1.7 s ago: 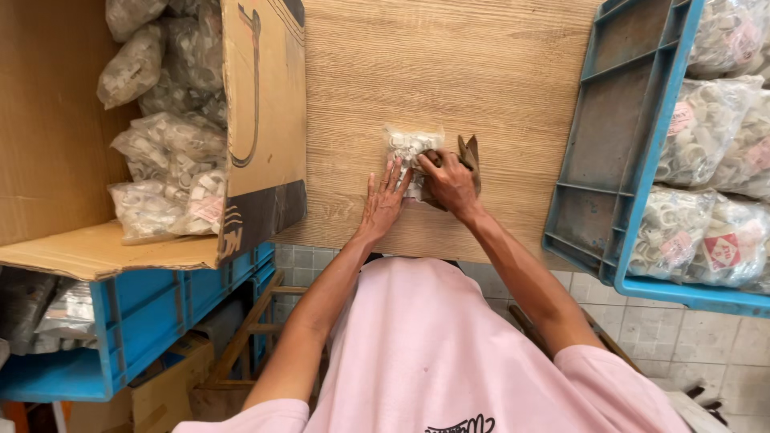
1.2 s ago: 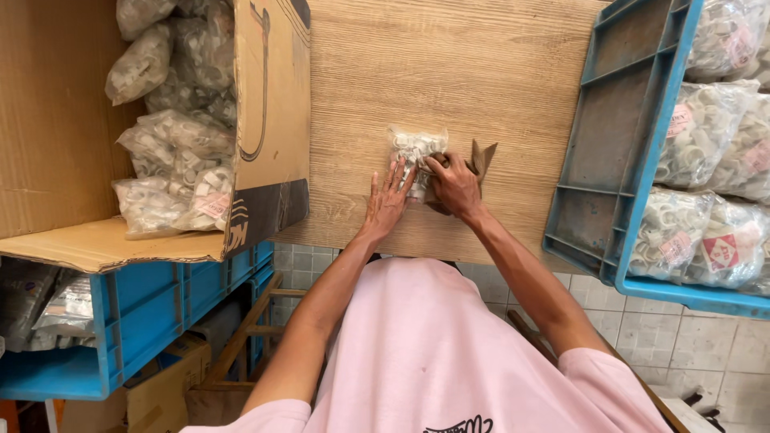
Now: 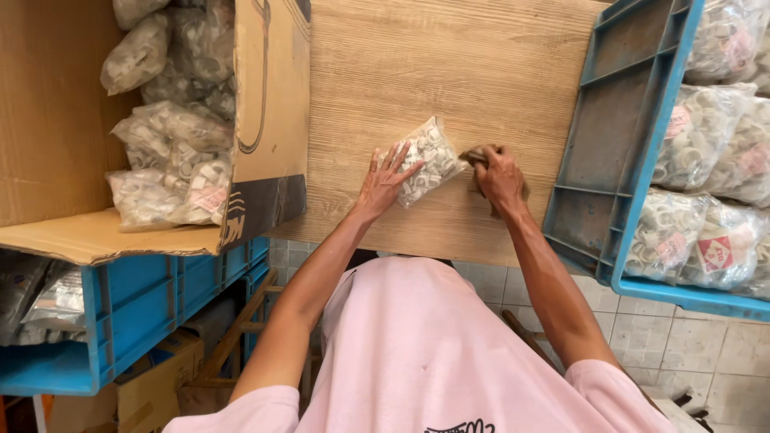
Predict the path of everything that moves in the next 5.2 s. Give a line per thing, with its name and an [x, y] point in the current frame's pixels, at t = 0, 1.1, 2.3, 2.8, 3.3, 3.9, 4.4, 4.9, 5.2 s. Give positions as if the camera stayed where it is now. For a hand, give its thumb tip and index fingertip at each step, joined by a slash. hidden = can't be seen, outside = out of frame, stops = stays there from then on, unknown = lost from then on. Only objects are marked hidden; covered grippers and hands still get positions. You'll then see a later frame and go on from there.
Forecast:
brown cloth rag: [493, 176] [487, 185] [493, 170] [477, 167] [490, 153] [487, 164] [501, 194] [469, 168] [467, 159]
left hand: [401, 180]/[422, 163] [415, 194]/[422, 152] stops
right hand: [477, 166]/[480, 152] [449, 197]/[441, 177] [479, 153]/[474, 144] [455, 151]/[449, 139] [479, 142]/[476, 121] [472, 150]/[466, 139] [479, 188]/[466, 177] [441, 152]/[437, 145] [438, 147]/[437, 141]

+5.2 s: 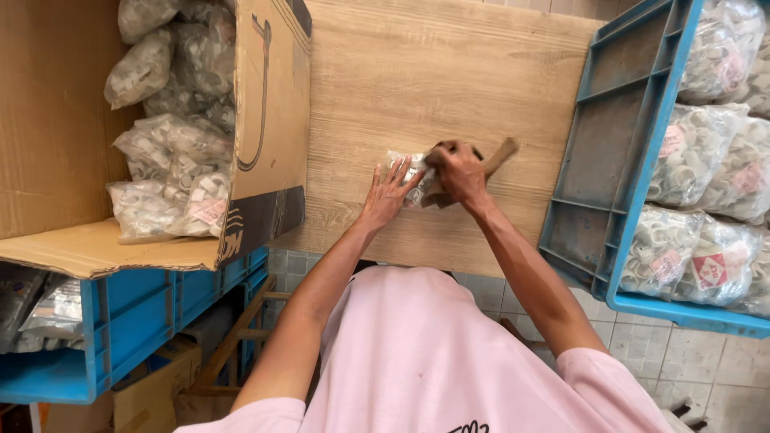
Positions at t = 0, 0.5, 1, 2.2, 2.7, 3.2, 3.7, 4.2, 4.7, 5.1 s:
brown cloth rag: [464, 173] [463, 176] [470, 172] [467, 180] [457, 175] [453, 172] [480, 180] [463, 188] [467, 200] [465, 200]
right hand: [435, 161]/[435, 155] [439, 163]/[434, 156] [448, 158]/[446, 151] [448, 171]/[442, 156] [432, 166]/[421, 153] [421, 169]/[410, 160] [460, 170]/[458, 156] [430, 180]/[423, 167] [436, 204]/[430, 187] [429, 202]/[425, 186]

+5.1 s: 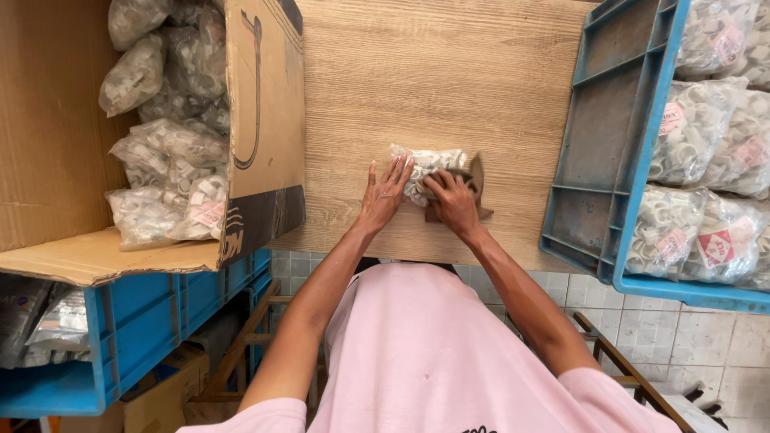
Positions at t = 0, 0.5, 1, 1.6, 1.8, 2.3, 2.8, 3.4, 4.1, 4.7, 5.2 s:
brown cloth rag: [463, 191] [469, 189] [463, 184] [459, 178] [468, 166] [451, 174] [449, 180] [456, 172] [479, 166] [458, 185] [459, 197]
left hand: [406, 202]/[413, 162] [404, 173]/[404, 148] [420, 200]/[411, 163] [403, 201]/[419, 167] [407, 203]/[418, 169] [417, 211]/[418, 180] [413, 211]/[417, 184] [415, 213]/[418, 181] [416, 213]/[418, 180] [417, 211]/[411, 177] [415, 213]/[411, 176]
right hand: [428, 196]/[423, 179] [445, 184]/[445, 164] [436, 174]/[433, 155] [436, 168]/[430, 155] [447, 159]/[442, 145] [427, 173]/[420, 158] [434, 175]/[422, 160] [431, 170]/[419, 155] [452, 159]/[447, 148] [429, 183]/[419, 168] [427, 204]/[418, 191]

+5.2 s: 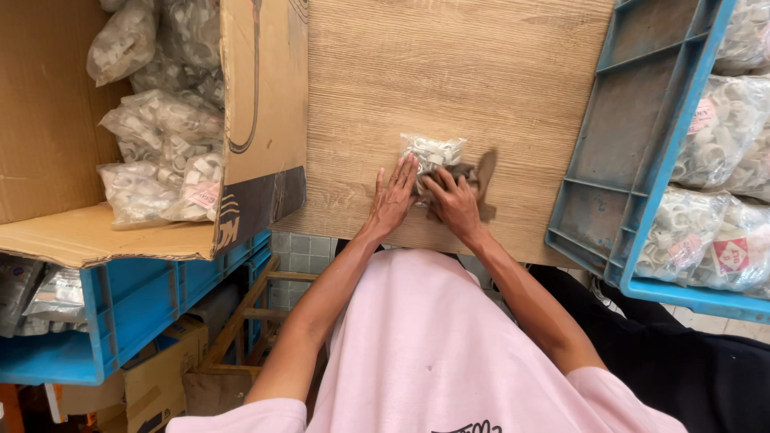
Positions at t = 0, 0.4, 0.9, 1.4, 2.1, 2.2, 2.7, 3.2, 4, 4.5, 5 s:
clear bag of white plastic clips: [431, 166] [430, 175] [419, 166] [419, 174] [410, 169] [412, 171] [412, 171] [425, 171] stops
brown cloth rag: [467, 186] [491, 161] [465, 167] [482, 166] [459, 162] [458, 166] [455, 170] [457, 182] [491, 184] [508, 172] [517, 174]
left hand: [419, 200]/[417, 161] [412, 188]/[432, 161] [436, 210]/[427, 180] [403, 198]/[424, 176] [408, 200]/[418, 183] [404, 199]/[407, 170] [406, 199]/[406, 154] [406, 198]/[406, 156] [407, 200]/[407, 155] [414, 208]/[419, 167] [416, 207]/[419, 169]
right hand: [433, 192]/[424, 179] [460, 164]/[451, 145] [434, 165]/[422, 152] [456, 155]/[450, 142] [429, 157]/[419, 151] [425, 168]/[417, 160] [418, 173]/[412, 165] [423, 196]/[414, 187] [462, 179]/[453, 162] [486, 175]/[493, 158] [442, 178]/[464, 189]

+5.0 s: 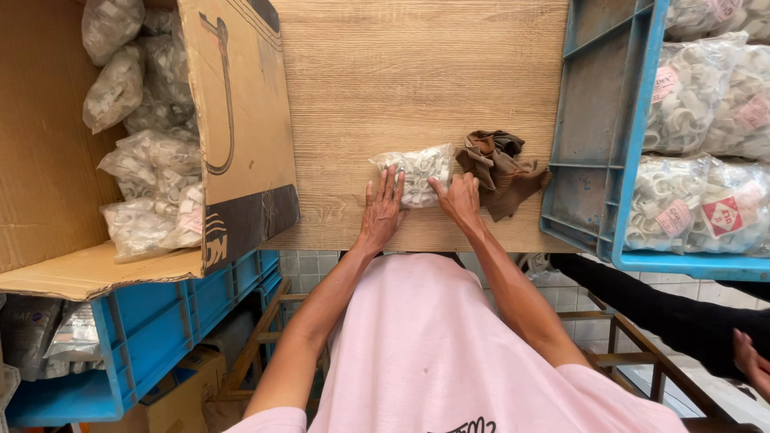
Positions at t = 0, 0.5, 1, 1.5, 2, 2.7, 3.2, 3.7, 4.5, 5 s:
clear bag of white plastic clips: [416, 174] [412, 180] [422, 175] [412, 193] [444, 191] outside outside outside outside hidden
left hand: [407, 212]/[403, 174] [405, 196]/[408, 171] [400, 169]/[391, 140] [382, 191]/[411, 171] [418, 185]/[438, 174] outside outside outside [699, 224]/[734, 202] [428, 239]/[427, 217]
right hand: [428, 181]/[452, 189] [439, 173]/[439, 189] [426, 187]/[430, 166] [417, 210]/[420, 178] [438, 226]/[457, 184] [769, 267]/outside outside outside [740, 233]/outside [510, 206]/[512, 176]

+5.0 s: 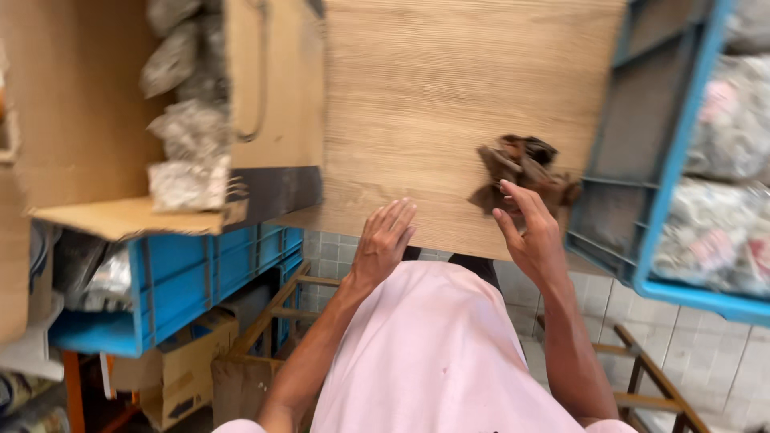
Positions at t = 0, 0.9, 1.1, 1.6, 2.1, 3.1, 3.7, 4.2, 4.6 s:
clear bag of white plastic clips: [196, 127] [196, 127] [196, 127] [210, 109] [215, 98] [148, 23] [425, 157] [429, 180] [428, 176]
left hand: [415, 228]/[417, 207] [169, 104]/[140, 69] [138, 93]/[132, 60] [222, 139]/[239, 94] [209, 119]/[224, 90] [170, 40]/[145, 1] [419, 216]/[427, 190] [426, 181]/[418, 173] [414, 190]/[408, 161]
right hand: [496, 211]/[503, 181] [267, 118]/[251, 79] [184, 82]/[162, 42] [225, 111]/[239, 94] [236, 94]/[246, 105] [254, 46]/outside [437, 188]/[440, 171] [427, 184]/[440, 170] [443, 183]/[456, 174]

